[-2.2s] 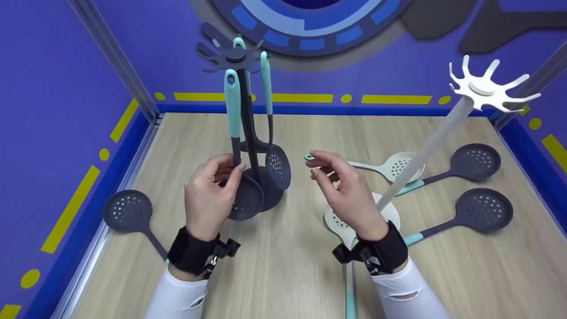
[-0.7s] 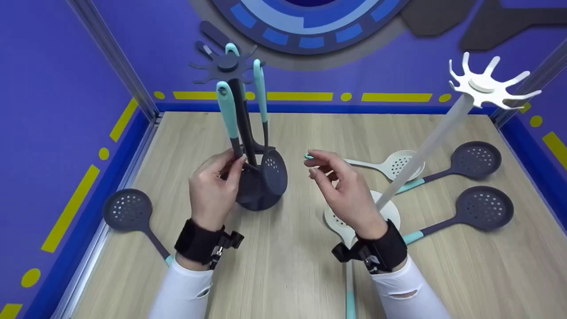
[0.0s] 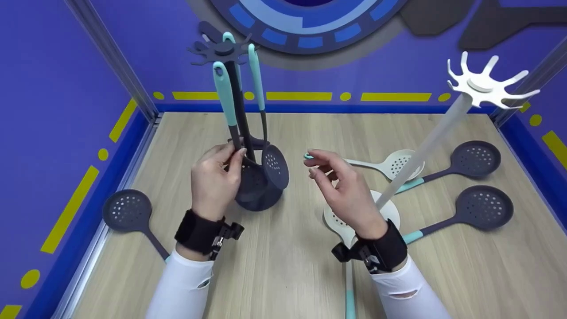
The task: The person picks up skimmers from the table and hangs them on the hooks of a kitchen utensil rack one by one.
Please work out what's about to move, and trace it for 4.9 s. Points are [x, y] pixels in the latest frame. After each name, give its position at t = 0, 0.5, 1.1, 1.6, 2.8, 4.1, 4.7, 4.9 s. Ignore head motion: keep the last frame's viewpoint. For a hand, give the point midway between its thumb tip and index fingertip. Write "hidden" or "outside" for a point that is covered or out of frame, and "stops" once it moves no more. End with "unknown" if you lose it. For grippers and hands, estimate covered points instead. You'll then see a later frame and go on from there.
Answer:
left hand: [246, 149] [249, 154] [248, 151] [247, 151] [242, 155] [186, 210] [165, 226] [162, 233]

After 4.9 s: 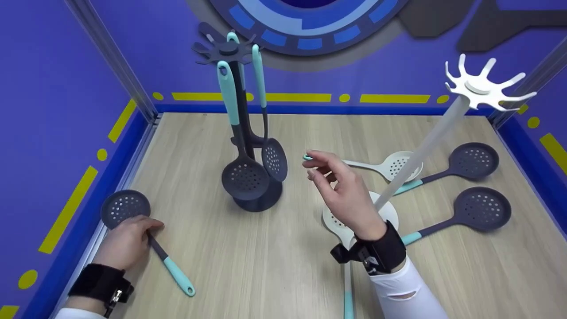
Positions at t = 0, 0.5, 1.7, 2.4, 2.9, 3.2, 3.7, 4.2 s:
dark skimmer with teal handle: [152, 242] [154, 242] [156, 244] [176, 221] [181, 183] [178, 143] [194, 113] [198, 110]
left hand: [160, 233] [160, 237] [161, 242] [174, 222] [177, 190] [178, 158] [193, 129] [197, 125]

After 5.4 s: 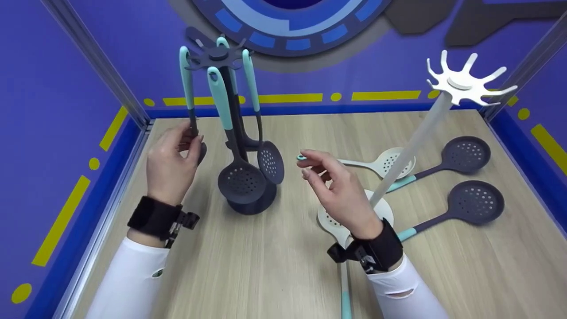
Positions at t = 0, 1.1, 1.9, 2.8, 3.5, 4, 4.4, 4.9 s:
dark skimmer with teal handle: [192, 118] [198, 121] [199, 122] stops
left hand: [201, 133] [206, 137] [212, 139] [205, 146] [201, 161] [198, 165] [197, 166] [193, 169]
right hand: [306, 166] [305, 166] [306, 166] [306, 166] [320, 173] [325, 209] [343, 236] [342, 250]

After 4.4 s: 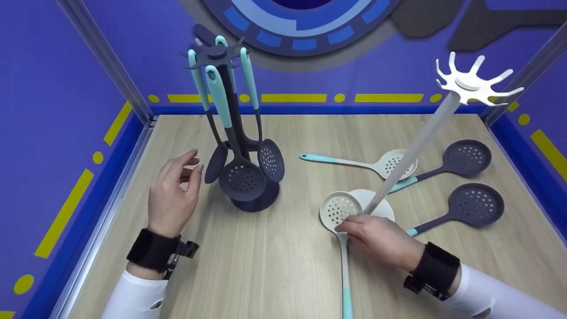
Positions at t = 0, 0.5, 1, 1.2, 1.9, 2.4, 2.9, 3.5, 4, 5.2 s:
white skimmer with teal handle: [345, 259] [345, 261] [344, 262] [342, 260] [349, 247] [386, 220] [438, 192] [461, 168] [471, 158] [457, 144]
white utensil rack: [419, 146] [419, 146] [419, 146] [419, 146] [419, 146] [419, 146] [419, 146] [419, 146] [419, 146] [382, 134]
left hand: [203, 162] [199, 164] [207, 169] [212, 172] [229, 178] [244, 181] [278, 180] [346, 190] [389, 189] [369, 176]
right hand: [345, 235] [344, 248] [342, 250] [341, 247] [349, 237] [371, 232] [410, 211] [431, 189] [437, 180] [427, 174]

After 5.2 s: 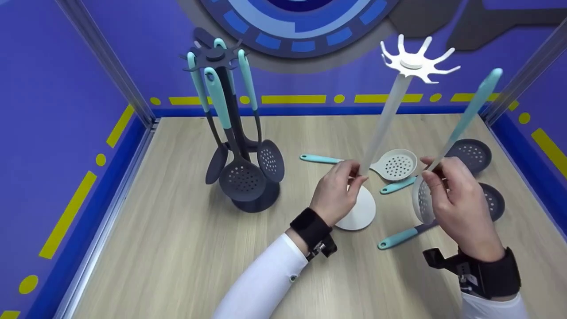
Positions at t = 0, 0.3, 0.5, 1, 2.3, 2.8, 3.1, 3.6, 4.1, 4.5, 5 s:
white skimmer with teal handle: [452, 142] [447, 140] [443, 140] [441, 139] [423, 143] [413, 145] [410, 146] [406, 145] [406, 145] [395, 139] [395, 139]
right hand: [425, 173] [426, 168] [427, 166] [428, 164] [414, 171] [402, 178] [398, 178] stops

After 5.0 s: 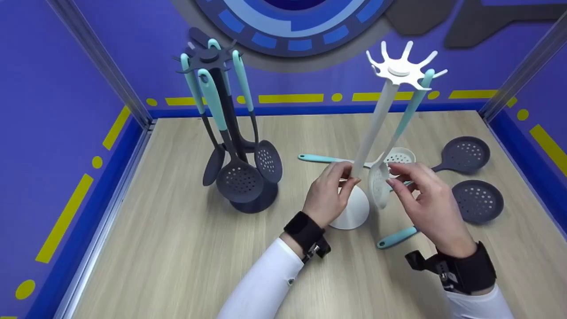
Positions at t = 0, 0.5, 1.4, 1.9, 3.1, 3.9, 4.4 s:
dark skimmer with teal handle: [470, 205] [470, 205] [470, 205] [435, 219] [455, 194] [461, 157] [430, 156]
right hand: [393, 177] [399, 176] [440, 214] [444, 219] [463, 196] [463, 165] [433, 175]

